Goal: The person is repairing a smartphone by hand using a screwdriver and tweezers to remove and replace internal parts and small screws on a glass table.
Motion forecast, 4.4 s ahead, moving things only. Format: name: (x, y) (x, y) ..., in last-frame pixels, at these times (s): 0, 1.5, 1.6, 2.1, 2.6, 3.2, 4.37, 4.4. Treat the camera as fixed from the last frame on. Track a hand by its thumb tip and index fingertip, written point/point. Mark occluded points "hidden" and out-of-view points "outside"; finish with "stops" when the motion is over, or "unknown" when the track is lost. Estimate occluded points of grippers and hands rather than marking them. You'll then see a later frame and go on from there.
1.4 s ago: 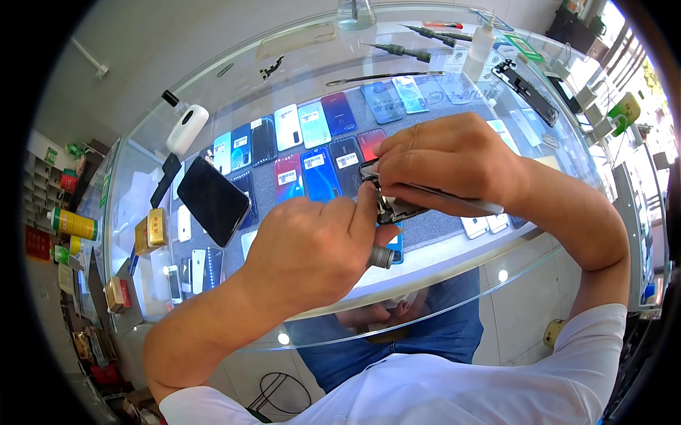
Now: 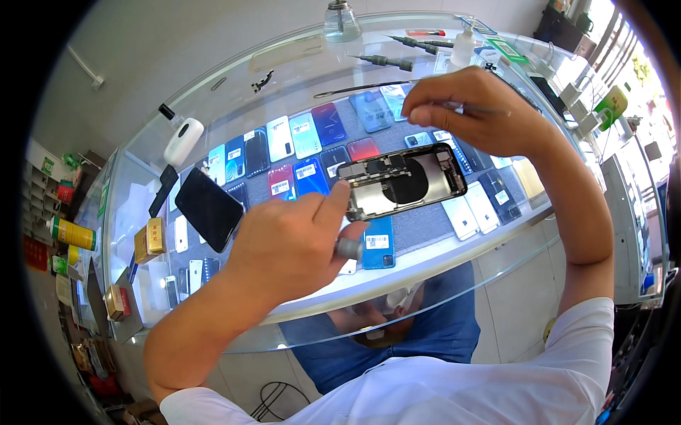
opened smartphone chassis: (402, 182) (379, 207) stops
silver metal tweezers: (463, 107) (430, 199) (429, 197) (431, 194) (450, 233) (420, 192) (448, 168) (453, 159)
gray precision screwdriver: (345, 248) (354, 257) stops
small black camera module: (355, 170) (361, 154) stops
left hand: (348, 230)/(342, 192) (327, 240)/(351, 201) stops
right hand: (416, 119)/(414, 111) (391, 192)/(389, 176) (391, 191)/(390, 176) (394, 186)/(393, 176) (399, 199)/(385, 181) (379, 179)/(378, 169) (404, 153)/(393, 139) (409, 142)/(398, 128)

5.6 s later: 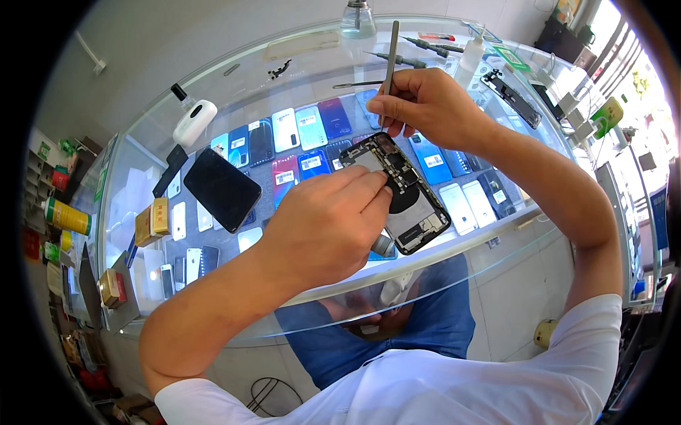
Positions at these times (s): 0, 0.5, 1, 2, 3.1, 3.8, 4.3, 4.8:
silver metal tweezers: (389, 74) (370, 75) (356, 88) (383, 80) (377, 74) (358, 86) stops
right hand: (370, 106)/(380, 113) (359, 112)/(376, 118) (349, 111)/(376, 123) (365, 114)/(376, 115) (360, 102)/(364, 111) (348, 106)/(368, 117) stops

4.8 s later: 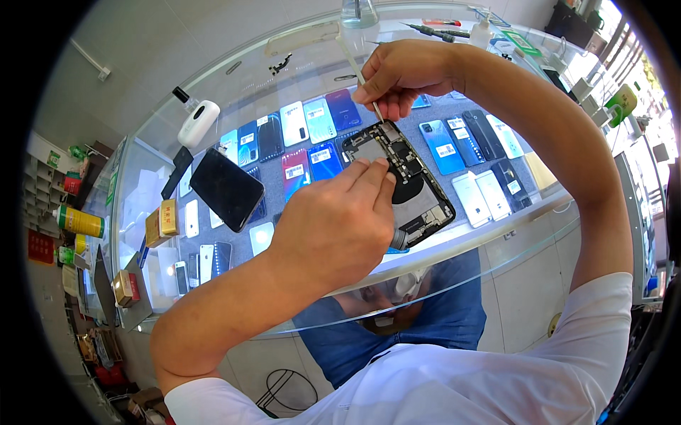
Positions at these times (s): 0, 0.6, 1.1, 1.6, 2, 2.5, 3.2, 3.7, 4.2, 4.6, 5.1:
opened smartphone chassis: (399, 184) (398, 181) (396, 180) (374, 179) (369, 178) (369, 178) (369, 178) (336, 171) (322, 142) (318, 147) (317, 154)
silver metal tweezers: (360, 76) (365, 69) (455, 108) stops
gray precision screwdriver: (397, 239) (393, 236) (388, 235) (347, 200) (291, 121) (411, 56) (422, 68) stops
thin black pry tool: (347, 76) (347, 76) (347, 76) (347, 76) (398, 70) outside outside (444, 24) (454, 9) outside (510, 16)
small black camera module: (389, 132) (388, 129) (383, 132) (380, 129) (374, 131) (374, 131) (373, 138) (372, 143) (358, 108) (346, 94) (348, 97)
left hand: (367, 208)/(382, 175) (365, 210)/(385, 176) (360, 212)/(385, 177) (335, 181)/(345, 168) (284, 131)/(277, 122) (400, 62)/(409, 58) (404, 117)/(328, 101) (356, 197)/(305, 130) (347, 165)/(330, 120) (353, 149)/(348, 112) (351, 151)/(359, 111)
right hand: (351, 98)/(372, 109) (351, 90)/(375, 104) (464, 125)/(493, 119) (424, 67)/(420, 61) (417, 69)/(411, 68) (488, 10)/outside (463, 7)/(453, 2) (469, 34)/(407, 14) outside/(414, 5) (508, 6)/outside (414, 25)/(381, 21)

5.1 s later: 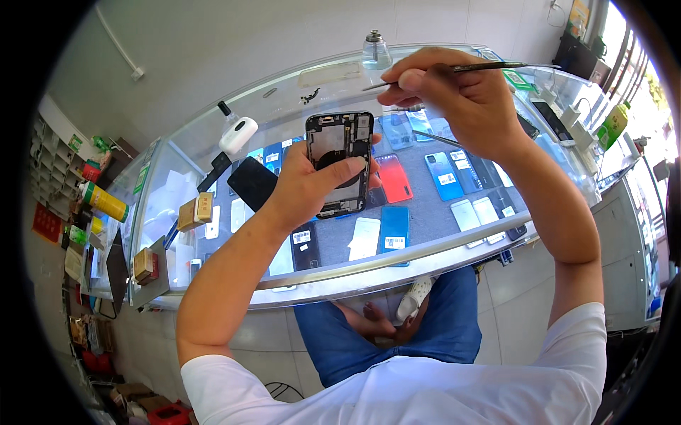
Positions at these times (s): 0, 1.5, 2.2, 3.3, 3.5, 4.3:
thin black pry tool: (460, 69) (464, 152) (426, 59) (462, 82) (436, 67) (459, 65)
right hand: (404, 80)/(386, 76) (401, 141)/(393, 133) (398, 87)/(388, 90) (401, 108)/(392, 103) (399, 93)/(389, 95) (413, 77)/(398, 85)

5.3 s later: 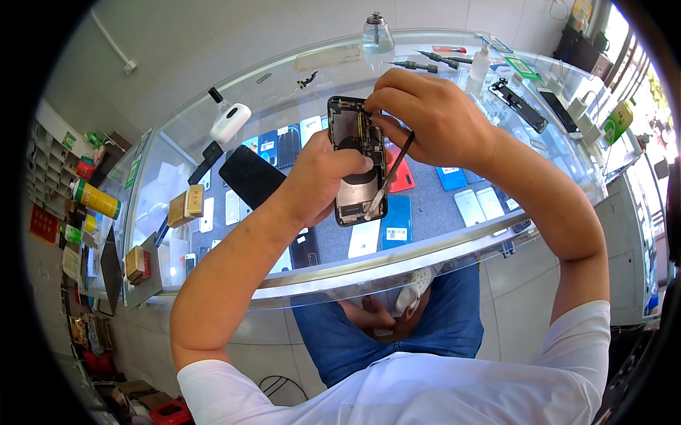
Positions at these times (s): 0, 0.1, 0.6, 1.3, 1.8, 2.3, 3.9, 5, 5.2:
opened smartphone chassis: (358, 160) (358, 161) (355, 165) (342, 182) (350, 191) (341, 169) (353, 160) (370, 159) (370, 159)
thin black pry tool: (403, 152) (400, 148) (413, 157) (419, 83) (348, 70) (407, 43) hidden (495, 122) (495, 122)
small black camera module: (373, 113) (374, 114) (380, 124) hidden hidden (341, 74) stops
left hand: (367, 162)/(384, 138) (368, 163)/(386, 137) (363, 166)/(389, 143) (347, 178)/(378, 164) (355, 192)/(388, 176) (344, 176)/(378, 145) (358, 170)/(382, 132) (378, 178)/(391, 146) (377, 175)/(389, 143)
right hand: (380, 120)/(374, 109) (384, 119)/(378, 107) (405, 119)/(389, 114) (417, 86)/(415, 78) (357, 68)/(354, 63) (392, 67)/(405, 71) (379, 108)/(381, 106) (374, 119)/(377, 113) (377, 118)/(374, 108)

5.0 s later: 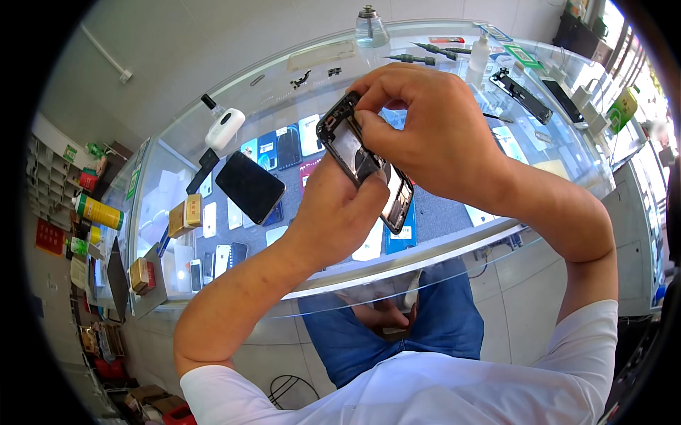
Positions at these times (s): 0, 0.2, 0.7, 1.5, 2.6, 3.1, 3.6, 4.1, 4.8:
opened smartphone chassis: (366, 161) (366, 162) (356, 164) (348, 169) (333, 139) (338, 140) (344, 143) (335, 142) (341, 159)
left hand: (376, 181)/(389, 146) (375, 178)/(386, 143) (362, 181)/(383, 129) (347, 182)/(378, 126) (351, 175)/(333, 93) (365, 175)/(337, 89) (370, 182)/(355, 92) (352, 176)/(337, 92) (352, 188)/(365, 110)
right hand: (368, 120)/(372, 112) (370, 118)/(368, 107) (361, 107)/(367, 91) (365, 93)/(352, 75) (363, 135)/(344, 125) (362, 132)/(347, 124) (362, 128)/(360, 126) (376, 114)/(353, 93) (374, 133)/(354, 125)

